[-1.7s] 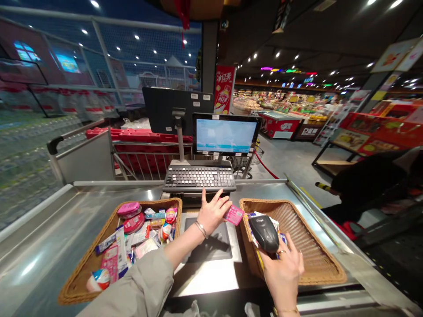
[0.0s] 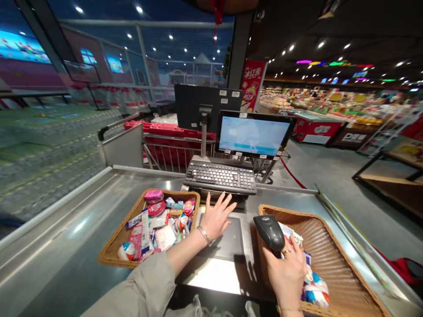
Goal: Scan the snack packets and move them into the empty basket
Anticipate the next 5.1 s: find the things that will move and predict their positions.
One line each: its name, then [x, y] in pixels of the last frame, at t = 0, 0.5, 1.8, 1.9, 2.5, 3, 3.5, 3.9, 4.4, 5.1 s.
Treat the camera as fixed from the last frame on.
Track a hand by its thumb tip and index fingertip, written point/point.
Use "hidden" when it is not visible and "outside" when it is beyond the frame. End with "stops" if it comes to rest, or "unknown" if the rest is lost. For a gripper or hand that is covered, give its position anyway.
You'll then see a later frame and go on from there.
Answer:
black handheld barcode scanner: [270, 232] [237, 228] [214, 231] [215, 230] [215, 228] [215, 228] [216, 230] [215, 232] stops
pale pink rectangular snack box: [165, 238] [165, 238] [165, 238] [165, 238] [165, 238] [165, 232] [175, 217] [183, 210] [190, 205] [194, 205]
left hand: [232, 222]/[237, 204] [201, 225]/[203, 206] [163, 232]/[172, 225] [164, 232]/[173, 227] [158, 236]/[171, 229] [160, 236]/[170, 221] [171, 224]/[175, 206] [182, 216]/[181, 199] [188, 213]/[187, 197] [192, 212]/[191, 195]
right hand: [266, 243]/[274, 238] [235, 241]/[241, 237] [214, 243]/[218, 239] [214, 242]/[218, 239] [214, 239]/[219, 237] [215, 240]/[218, 238] [216, 243]/[220, 236] [218, 245]/[219, 240] stops

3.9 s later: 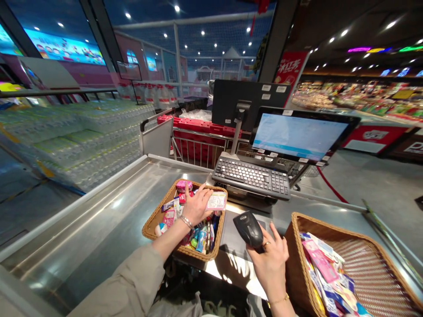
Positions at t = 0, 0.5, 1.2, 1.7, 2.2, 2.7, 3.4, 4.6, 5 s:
black handheld barcode scanner: [249, 229] [248, 232] [250, 232] [252, 232] [256, 231] [276, 235] [313, 251] [396, 309] [374, 287]
pale pink rectangular snack box: [216, 202] [223, 198] [227, 199] [229, 198] [232, 198] [246, 199] [267, 206] [330, 235] [345, 261]
left hand: [213, 208]/[214, 192] [221, 206]/[221, 190] [224, 205]/[224, 189] [225, 205]/[226, 189] [229, 204]/[230, 187] [244, 205]/[247, 188] [267, 212]/[273, 195] [323, 231]/[345, 224] [302, 220]/[313, 208]
right hand: [251, 242]/[252, 238] [250, 244]/[251, 238] [252, 245]/[253, 240] [254, 246]/[255, 240] [258, 245]/[259, 237] [278, 250]/[279, 239] [311, 263]/[319, 253] [382, 314]/outside [362, 295]/[376, 295]

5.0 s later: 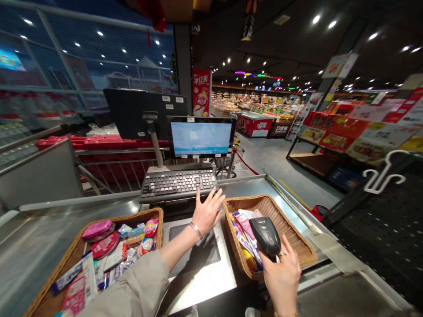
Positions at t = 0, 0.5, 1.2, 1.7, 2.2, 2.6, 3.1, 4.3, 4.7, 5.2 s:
black handheld barcode scanner: [266, 236] [225, 230] [188, 242] [176, 248] [170, 248] [170, 243] [173, 236] [174, 240] [177, 242] [179, 243]
bright pink rounded candy pack: [98, 230] [98, 230] [98, 230] [98, 230] [98, 230] [98, 230] [99, 232] [108, 237] [121, 243] [134, 246]
left hand: [222, 210]/[226, 197] [181, 220]/[184, 202] [131, 255]/[133, 233] [108, 272]/[112, 248] [99, 280]/[104, 258] [102, 269]/[103, 252] [99, 242]/[99, 227] [108, 242]/[105, 231] [114, 249]/[117, 240] [121, 257]/[129, 247]
right hand: [261, 247]/[268, 240] [223, 243]/[228, 233] [188, 256]/[192, 248] [176, 263]/[181, 255] [170, 261]/[175, 254] [170, 257]/[175, 250] [172, 249]/[178, 242] [175, 253]/[178, 246] [178, 255]/[181, 249] [180, 257]/[183, 249]

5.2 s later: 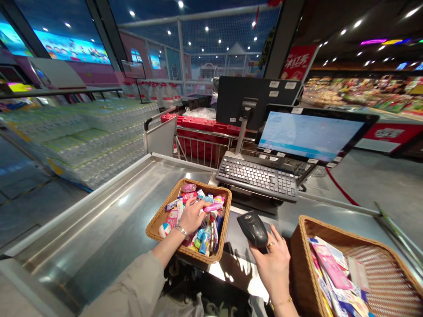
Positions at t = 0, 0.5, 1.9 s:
black handheld barcode scanner: [252, 229] [256, 231] [272, 238]
bright pink rounded candy pack: [213, 208] [224, 216] [248, 207]
left hand: [204, 211]/[211, 207] [214, 218]/[224, 213] [240, 208]/[244, 206]
right hand: [253, 241]/[255, 236] [255, 244]/[259, 239] [276, 255]/[275, 246]

